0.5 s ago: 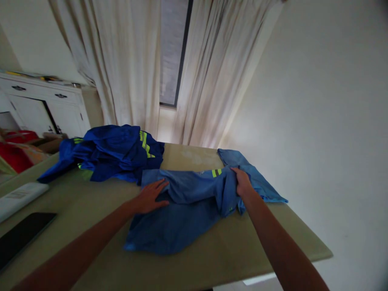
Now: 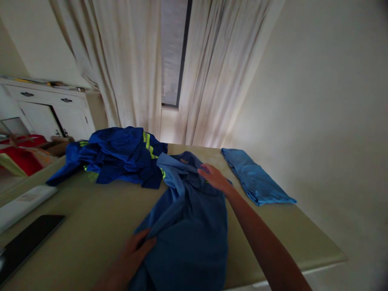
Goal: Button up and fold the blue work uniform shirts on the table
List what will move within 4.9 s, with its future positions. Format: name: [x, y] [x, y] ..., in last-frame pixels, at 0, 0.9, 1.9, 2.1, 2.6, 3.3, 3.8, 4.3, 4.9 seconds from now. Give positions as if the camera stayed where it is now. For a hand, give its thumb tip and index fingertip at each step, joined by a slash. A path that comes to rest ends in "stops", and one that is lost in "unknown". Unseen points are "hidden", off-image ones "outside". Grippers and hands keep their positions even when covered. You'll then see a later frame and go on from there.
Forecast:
light blue short-sleeved work shirt with yellow stripes: [189, 220] [198, 235] [198, 211] [197, 210] [197, 210] [197, 213] stops
right hand: [199, 170]/[201, 165] [223, 196]/[227, 191] [202, 171]/[203, 165] [197, 179]/[201, 174] [199, 187]/[198, 186] [198, 188]/[196, 188] [199, 190]/[198, 191] [196, 190]/[196, 191] [200, 190]/[199, 192]

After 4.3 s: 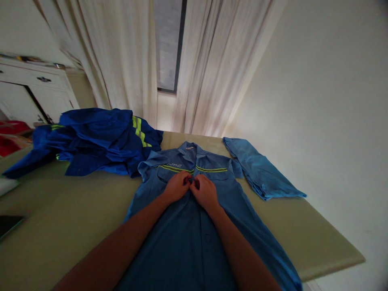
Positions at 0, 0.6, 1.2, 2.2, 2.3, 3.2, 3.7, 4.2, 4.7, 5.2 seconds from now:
light blue short-sleeved work shirt with yellow stripes: [194, 210] [195, 210] [195, 211] [198, 213] [199, 214] [200, 219] [201, 220] [199, 223] [200, 225] [199, 222]
left hand: [187, 182]/[191, 182] [190, 184]/[193, 182] [191, 181]/[192, 181] [194, 182]/[197, 177] [193, 184]/[197, 180] [202, 211]/[204, 208] [197, 209]/[204, 208] [196, 209]/[203, 204] [211, 245]/[213, 238] [212, 251]/[210, 248]
right hand: [195, 183]/[194, 184] [199, 183]/[197, 185] [196, 184]/[196, 185] [207, 205]/[206, 206] [209, 203]/[207, 207] [208, 209]/[209, 205] [211, 209]/[210, 208] [211, 246]/[212, 243] [220, 247]/[216, 243] [219, 249]/[218, 248]

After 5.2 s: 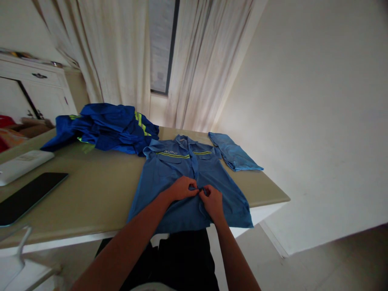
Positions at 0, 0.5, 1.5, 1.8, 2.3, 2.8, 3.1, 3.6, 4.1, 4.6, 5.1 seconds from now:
left hand: [197, 192]/[197, 192] [194, 191]/[198, 190] [195, 220]/[199, 199] [192, 227]/[201, 211] [153, 149]/[152, 148] [158, 160]/[162, 157] [150, 168]/[148, 163] [179, 141]/[178, 139] [173, 135]/[172, 134] [175, 138]/[173, 134] [172, 132]/[171, 131]
right hand: [202, 190]/[202, 192] [200, 191]/[200, 193] [208, 208]/[207, 204] [208, 210]/[204, 211] [205, 172]/[206, 170] [189, 160]/[190, 155] [192, 161]/[191, 160] [191, 144]/[195, 141] [200, 139]/[202, 137] [206, 134]/[209, 133] [205, 133]/[209, 132]

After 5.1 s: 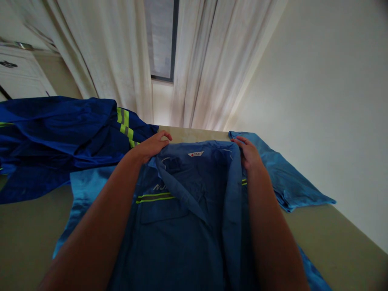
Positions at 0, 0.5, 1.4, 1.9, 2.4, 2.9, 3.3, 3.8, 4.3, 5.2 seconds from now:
left hand: [173, 143]/[173, 139] [175, 146]/[173, 148] [176, 136]/[175, 140] [179, 136]/[177, 139] [177, 137]/[175, 139] [183, 153]/[187, 149] [179, 167]/[183, 164] [182, 152]/[179, 149] [176, 149]/[181, 148] [175, 153]/[185, 152]
right hand: [232, 141]/[237, 137] [221, 147]/[226, 143] [225, 143]/[223, 146] [228, 142]/[226, 146] [226, 144]/[224, 142] [208, 152]/[210, 149] [208, 160]/[212, 159] [215, 155]/[212, 153] [214, 151]/[214, 152] [205, 154]/[205, 154]

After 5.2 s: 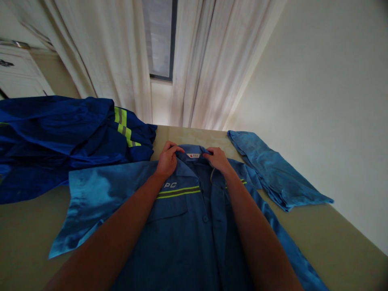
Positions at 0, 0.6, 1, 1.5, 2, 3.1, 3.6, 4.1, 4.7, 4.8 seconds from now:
light blue short-sleeved work shirt with yellow stripes: [196, 230] [197, 230] [197, 230] [197, 230] [199, 230] [202, 238] [201, 236] [200, 238] stops
left hand: [173, 152]/[183, 152] [175, 153]/[180, 149] [193, 160]/[192, 162] [193, 164]/[193, 165] [194, 168]/[198, 163] [195, 186]/[195, 186] stops
right hand: [203, 153]/[203, 154] [208, 151]/[209, 151] [212, 162]/[220, 162] [194, 158]/[193, 157] [195, 158]/[203, 161] [202, 185]/[202, 186] [201, 185]/[201, 185] [200, 187]/[197, 187] stops

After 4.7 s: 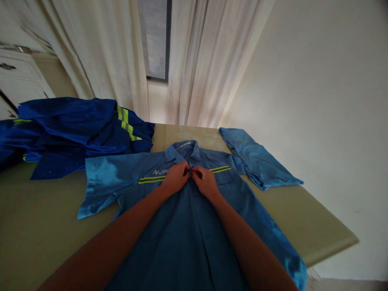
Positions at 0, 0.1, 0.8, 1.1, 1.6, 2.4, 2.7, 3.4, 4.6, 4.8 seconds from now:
right hand: [193, 172]/[190, 172] [193, 173]/[191, 172] [193, 171]/[192, 172] [193, 171]/[193, 172] [193, 171]/[192, 170] [194, 171]/[191, 170] [194, 171]/[192, 169] [193, 170]/[193, 171] [202, 193]/[199, 195] [203, 191]/[201, 195]

